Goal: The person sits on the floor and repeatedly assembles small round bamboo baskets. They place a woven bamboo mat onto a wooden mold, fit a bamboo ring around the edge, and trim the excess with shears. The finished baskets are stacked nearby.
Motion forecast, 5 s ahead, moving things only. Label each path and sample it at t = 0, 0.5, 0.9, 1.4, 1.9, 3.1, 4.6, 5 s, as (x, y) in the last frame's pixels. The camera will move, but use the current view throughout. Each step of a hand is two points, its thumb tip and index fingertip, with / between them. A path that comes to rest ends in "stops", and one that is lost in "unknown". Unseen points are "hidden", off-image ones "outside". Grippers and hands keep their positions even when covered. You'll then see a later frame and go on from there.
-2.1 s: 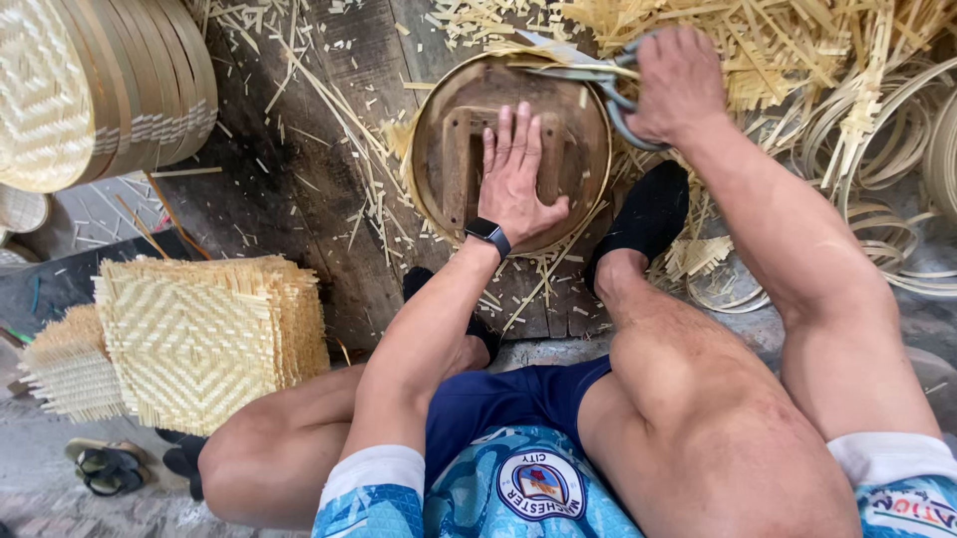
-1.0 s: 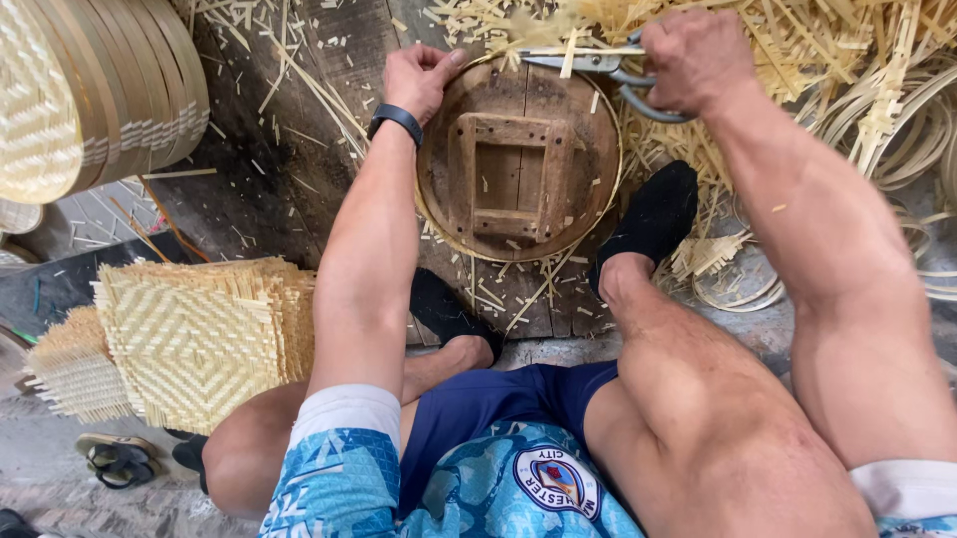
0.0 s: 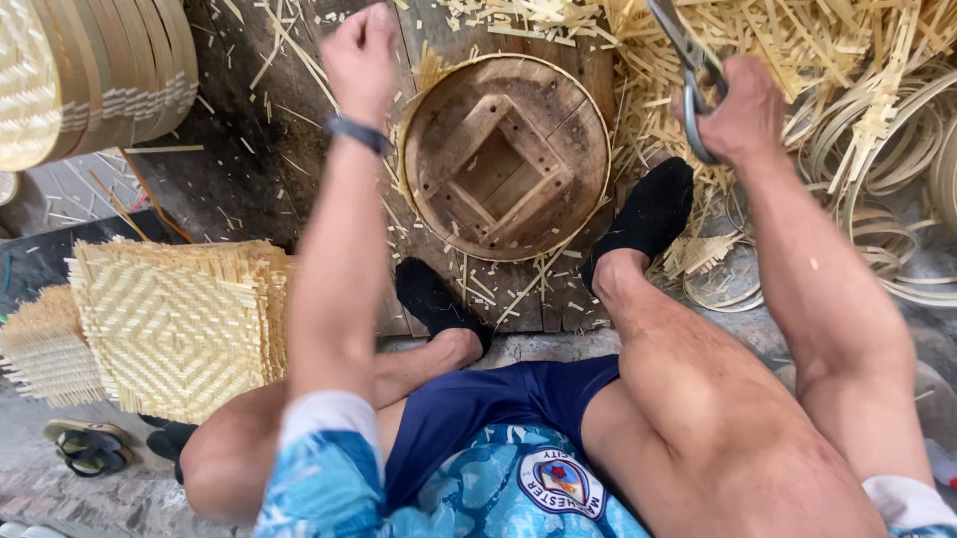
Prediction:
large metal shears: (697, 67) (651, 98) (621, 77) (653, 57) (614, 67) (650, 71) (806, 60) (806, 60)
round wooden mold: (505, 158) (509, 157) (507, 158) (510, 146) (511, 144) (518, 138) (534, 151) (531, 151)
round woven bamboo basket: (504, 158) (508, 157) (506, 158) (509, 146) (511, 141) (518, 138) (532, 153) (529, 152)
left hand: (398, 14)/(409, 47) (462, 59)/(430, 72) (554, 138)/(479, 92) (558, 141)/(470, 94) (559, 191)/(509, 99) (585, 163)/(525, 77) (609, 79)/(594, 66) (578, 33)/(557, 41)
right hand: (680, 101)/(716, 98) (649, 132)/(678, 121) (632, 111)/(686, 59) (673, 75)/(698, 77) (635, 98)/(673, 66) (655, 94)/(700, 66) (620, 162)/(627, 159) (619, 160)/(633, 147)

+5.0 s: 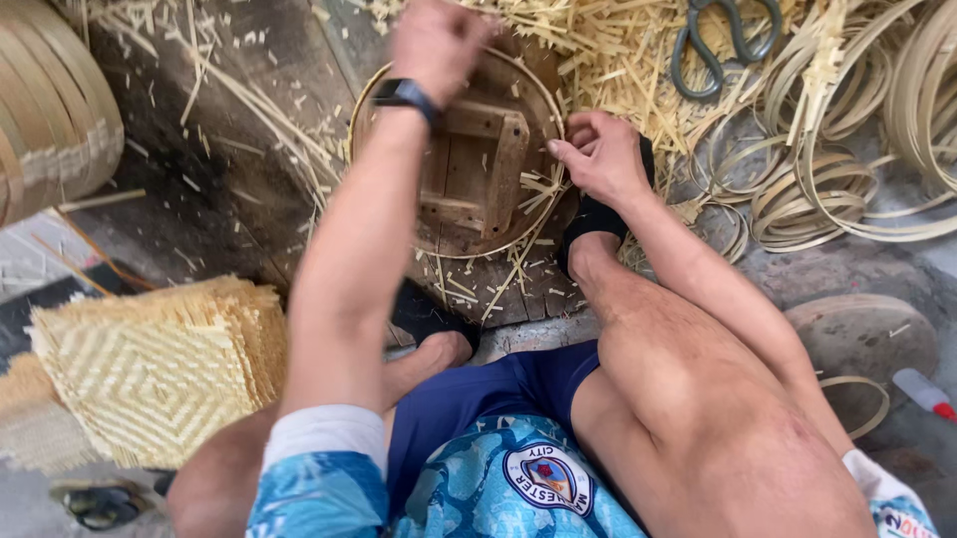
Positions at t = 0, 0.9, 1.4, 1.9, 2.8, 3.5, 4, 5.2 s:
round wooden mold: (458, 154) (448, 140) (441, 113) (444, 111) (627, 221) hidden hidden (361, 155)
round woven bamboo basket: (458, 154) (458, 130) (456, 95) (455, 98) (411, 85) (428, 102) (419, 80) outside
left hand: (485, 18)/(466, 29) (349, 140)/(350, 149) (399, 180)/(397, 183) (411, 199)/(401, 196) (302, 174)/(313, 141) (282, 97)/(305, 96) (540, 172)/(537, 127) (9, 179)/(12, 174)
right hand: (555, 144)/(566, 127) (560, 144)/(571, 120) (564, 101)/(575, 86) (573, 103)/(579, 101) (676, 161)/(602, 134) (591, 164)/(596, 170) (575, 161)/(583, 160) (576, 140)/(586, 143)

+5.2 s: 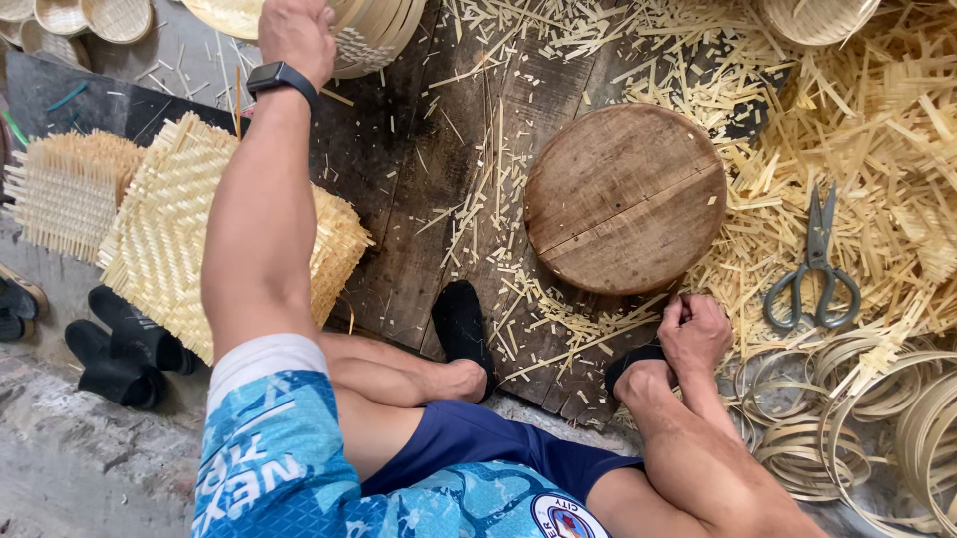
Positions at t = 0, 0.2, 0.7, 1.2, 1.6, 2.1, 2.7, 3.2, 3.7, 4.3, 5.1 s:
square woven bamboo mat: (202, 232) (202, 232) (209, 232) (206, 234) (207, 210) (671, 204) (627, 201) (633, 199) (682, 206) (621, 195) (630, 197)
left hand: (313, 15)/(320, 15) (329, 19)/(313, 11) (313, 295)/(251, 247) (257, 281)/(258, 279) (239, 227)/(240, 233) (541, 120)/(533, 137) (532, 171)/(515, 164) (547, 181)/(528, 181) (604, 250)/(598, 238) (538, 193)/(522, 169) (500, 130)/(466, 103)
right hand: (674, 300)/(679, 306) (675, 296)/(680, 303) (671, 292)/(677, 300) (675, 291)/(679, 295) (678, 297)/(681, 299) (757, 278)/(750, 252) (685, 240)/(729, 225) (607, 256)/(626, 208) (608, 257)/(627, 214) (857, 331)/(902, 327) outside

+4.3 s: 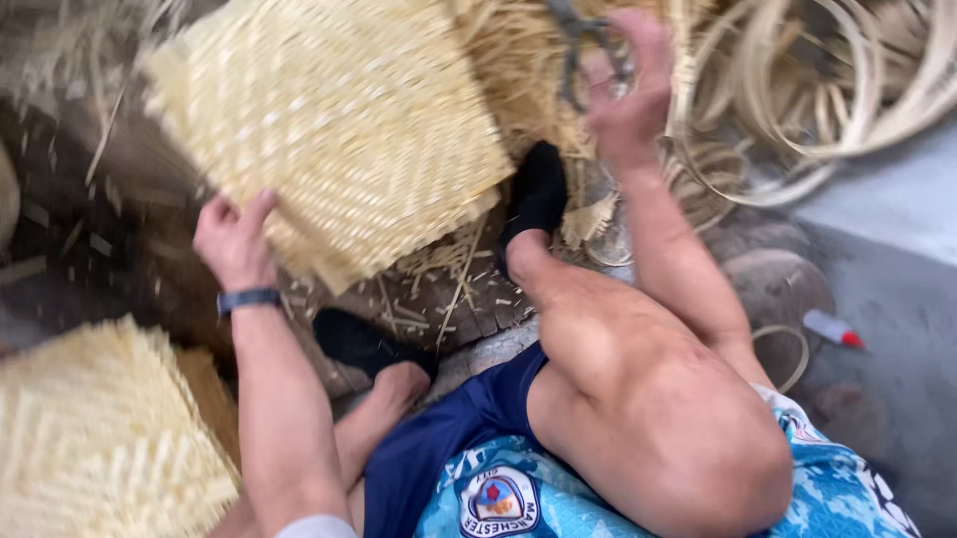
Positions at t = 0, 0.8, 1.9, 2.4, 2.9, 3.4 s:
thin bamboo ring: hidden (844, 86) (537, 338) (563, 311) (333, 90) (332, 149)
left hand: (271, 194)/(236, 186) (157, 185)/(96, 195) (309, 280)/(393, 305) (318, 208)/(397, 275) (125, 238)/(185, 263) (114, 230)/(167, 266)
right hand: (598, 65)/(621, 31) (810, 152)/(804, 153) (385, 306)/(388, 285) (395, 266)/(418, 256) outside (542, 2)/(472, 27)

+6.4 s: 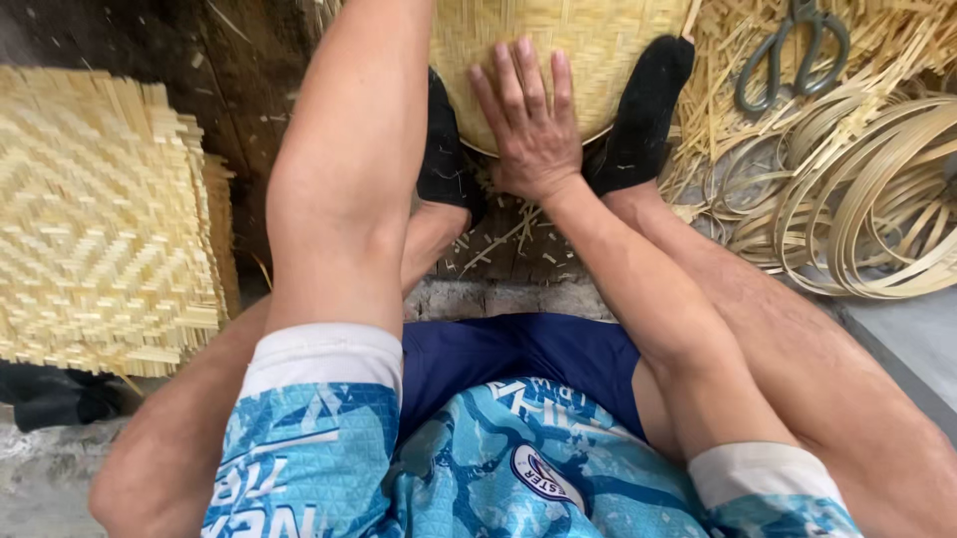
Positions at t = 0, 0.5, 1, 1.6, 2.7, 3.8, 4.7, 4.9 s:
round wooden mold: hidden hidden hidden hidden hidden (607, 28) (587, 73) (577, 69)
square woven bamboo mat: (546, 45) (527, 27) (531, 34) (542, 26) outside (584, 20) (565, 64) (560, 63)
thin bamboo ring: (546, 52) (528, 24) (532, 30) (550, 24) outside (607, 28) (587, 73) (577, 69)
right hand: (503, 132)/(482, 62) (541, 17)/outside unknown

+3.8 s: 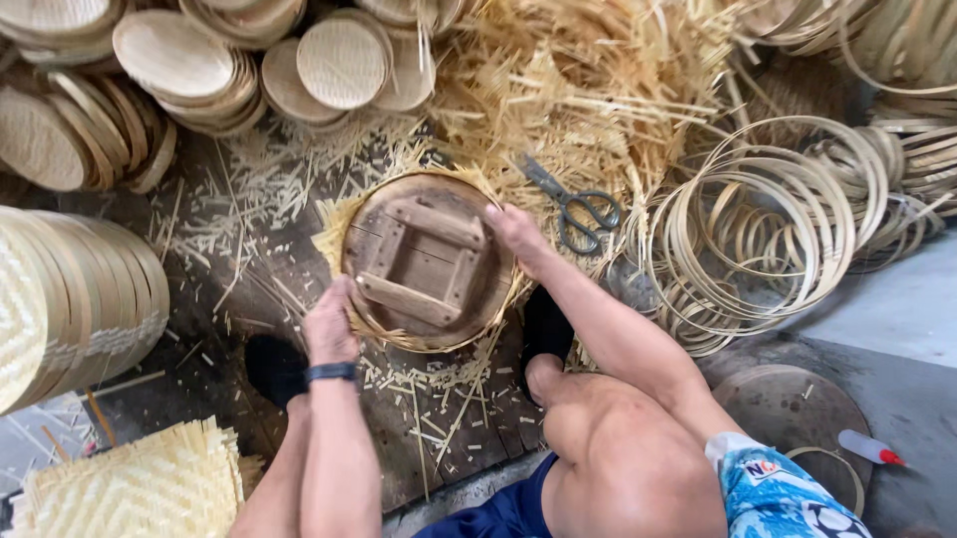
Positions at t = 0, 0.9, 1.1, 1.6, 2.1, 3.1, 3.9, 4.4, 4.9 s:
large metal shears: (570, 203) (570, 203) (570, 203) (565, 207) (558, 258) (517, 235) (509, 232) (507, 238) (507, 243)
round wooden mold: (429, 259) (433, 286) (435, 284) (427, 285) (427, 284) (426, 289) stops
square woven bamboo mat: (423, 259) (428, 285) (432, 282) (424, 284) (424, 282) (423, 286) stops
thin bamboo ring: (429, 259) (433, 286) (435, 284) (427, 285) (427, 284) (426, 289) stops
left hand: (326, 285)/(345, 277) (423, 310)/(367, 287) (426, 299)/(370, 283) (480, 282)/(419, 246) (481, 287)/(428, 242) (476, 305)/(437, 250) (461, 336)/(457, 271) (461, 319)/(443, 271) (478, 289)/(417, 266)
right hand: (488, 205)/(478, 221) (445, 278)/(424, 240) (482, 237)/(481, 217) (568, 245)/(595, 217) (559, 277)/(576, 267) (530, 248)/(543, 233) (525, 240)/(537, 232) (528, 244)/(532, 229) (529, 254)/(537, 233)

